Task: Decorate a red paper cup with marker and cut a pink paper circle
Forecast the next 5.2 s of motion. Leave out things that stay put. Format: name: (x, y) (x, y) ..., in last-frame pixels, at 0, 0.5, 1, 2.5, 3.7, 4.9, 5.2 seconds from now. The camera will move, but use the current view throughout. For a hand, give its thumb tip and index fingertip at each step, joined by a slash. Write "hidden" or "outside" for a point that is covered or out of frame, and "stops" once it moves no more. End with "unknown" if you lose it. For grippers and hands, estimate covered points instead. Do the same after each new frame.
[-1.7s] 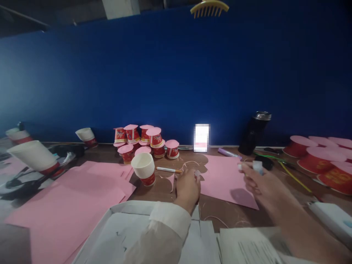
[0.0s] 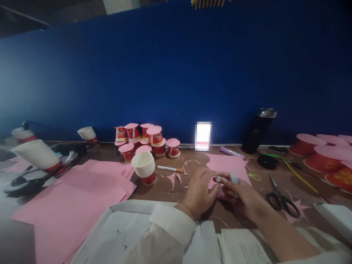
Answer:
white and blue glue stick: (232, 179) (232, 182) (228, 182) (222, 189) (222, 190) (225, 192) (235, 179)
left hand: (218, 184)/(222, 176) (194, 170)/(192, 167) (202, 184)/(204, 180) (221, 189)/(219, 185) (219, 191)/(219, 192) (225, 193)/(223, 183) (196, 170)/(196, 167)
right hand: (218, 178)/(215, 174) (215, 180)/(215, 178) (215, 182)/(215, 180) (217, 190)/(213, 186) (221, 193)/(215, 186) (217, 193)/(213, 192) (224, 179)/(221, 178)

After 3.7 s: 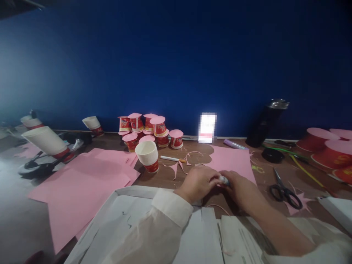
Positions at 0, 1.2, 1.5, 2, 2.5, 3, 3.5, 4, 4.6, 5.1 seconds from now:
white and blue glue stick: (224, 180) (227, 181) (237, 170) (226, 172) (219, 171) (220, 172) (220, 174) (222, 179) (221, 179) (224, 179)
left hand: (221, 181)/(221, 181) (227, 182)/(226, 173) (199, 160)/(198, 157) (204, 167)/(205, 163) (211, 170)/(214, 165) (214, 172)/(216, 168) (213, 174)/(215, 175) (216, 181)/(216, 184) (217, 180)/(217, 184) (219, 179)/(221, 181)
right hand: (223, 183)/(217, 176) (219, 182)/(214, 181) (227, 170)/(223, 168) (217, 172)/(218, 167) (219, 172)/(213, 165) (222, 171)/(220, 171) (222, 172)/(221, 174) (224, 176)/(224, 180) (223, 173)/(225, 180) (224, 171)/(228, 181)

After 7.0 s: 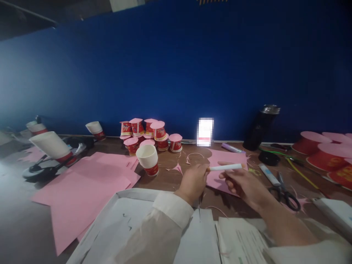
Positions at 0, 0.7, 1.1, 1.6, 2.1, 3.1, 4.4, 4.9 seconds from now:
white marker with orange end: (226, 168) (263, 162) (233, 164) (228, 166) (227, 168) (231, 168) (245, 167) (246, 170)
orange marker cap: (208, 169) (209, 168) (198, 167) (185, 165) stops
short red patterned paper cup: hidden hidden hidden hidden hidden (148, 122) (223, 157) (227, 158)
left hand: (208, 171)/(211, 169) (209, 173)/(207, 175) (193, 162)/(190, 150) (152, 152)/(155, 156) (145, 159)/(151, 162) (150, 138)/(152, 137) (215, 161)/(219, 160) (214, 161)/(217, 161)
right hand: (221, 170)/(218, 169) (244, 154)/(246, 165) (219, 162)/(219, 170) (214, 166)/(218, 177) (215, 167)/(214, 174) (217, 169)/(218, 171) (238, 157)/(231, 154) (236, 162)/(233, 156)

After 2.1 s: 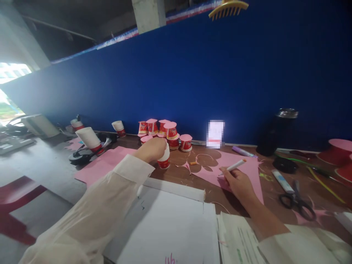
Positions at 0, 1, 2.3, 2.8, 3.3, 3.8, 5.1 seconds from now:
white marker with orange end: (233, 168) (236, 168) (249, 167) (250, 169) (245, 165) (245, 165) (251, 164)
short red patterned paper cup: hidden (163, 121) (230, 157) (234, 159) (229, 155) stops
left hand: (158, 152)/(163, 155) (164, 133)/(165, 134) (222, 160)/(226, 160) (221, 160)/(224, 161) (221, 160)/(224, 158) (229, 162)/(231, 164) (231, 163)/(233, 170)
right hand: (221, 166)/(221, 174) (223, 168)/(225, 171) (245, 158)/(239, 155) (242, 162)/(241, 158) (236, 163)/(244, 156) (238, 162)/(245, 155) (248, 158)/(246, 155)

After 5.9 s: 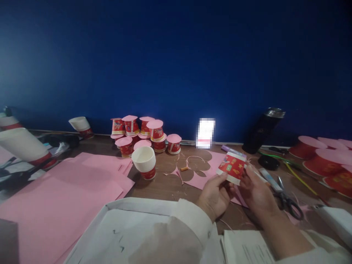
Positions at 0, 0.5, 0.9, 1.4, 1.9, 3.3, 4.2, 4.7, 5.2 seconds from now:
white marker with orange end: (259, 175) (256, 177) (255, 175) (249, 175) (255, 191) (247, 185) stops
short red patterned paper cup: (233, 167) (234, 169) (227, 165) (230, 167) (217, 160) (221, 161) stops
left hand: (228, 173)/(228, 173) (236, 178)/(236, 176) (220, 168)/(222, 169) (222, 171)/(224, 170) (217, 168)/(216, 168) (222, 170)/(221, 170) stops
right hand: (244, 165)/(240, 161) (241, 166)/(237, 160) (242, 165)/(244, 157) (236, 167)/(238, 159) (236, 179)/(230, 171) (229, 177)/(228, 173) stops

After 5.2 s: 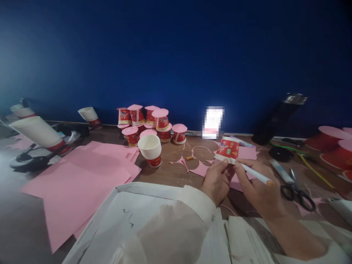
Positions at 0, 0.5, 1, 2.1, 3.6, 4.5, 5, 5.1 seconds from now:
white marker with orange end: (255, 173) (255, 173) (254, 173) (269, 165) (277, 175) (264, 175) stops
short red patterned paper cup: (228, 150) (228, 150) (228, 149) (236, 152) stops
left hand: (229, 159)/(227, 160) (229, 158)/(227, 160) (227, 158)/(227, 159) (228, 159)/(231, 159) (240, 163)/(235, 165) (241, 163)/(239, 164) stops
right hand: (236, 165)/(236, 163) (236, 166)/(235, 163) (235, 166)/(235, 163) (259, 153)/(259, 150) (260, 161)/(255, 153) (243, 165)/(242, 163) stops

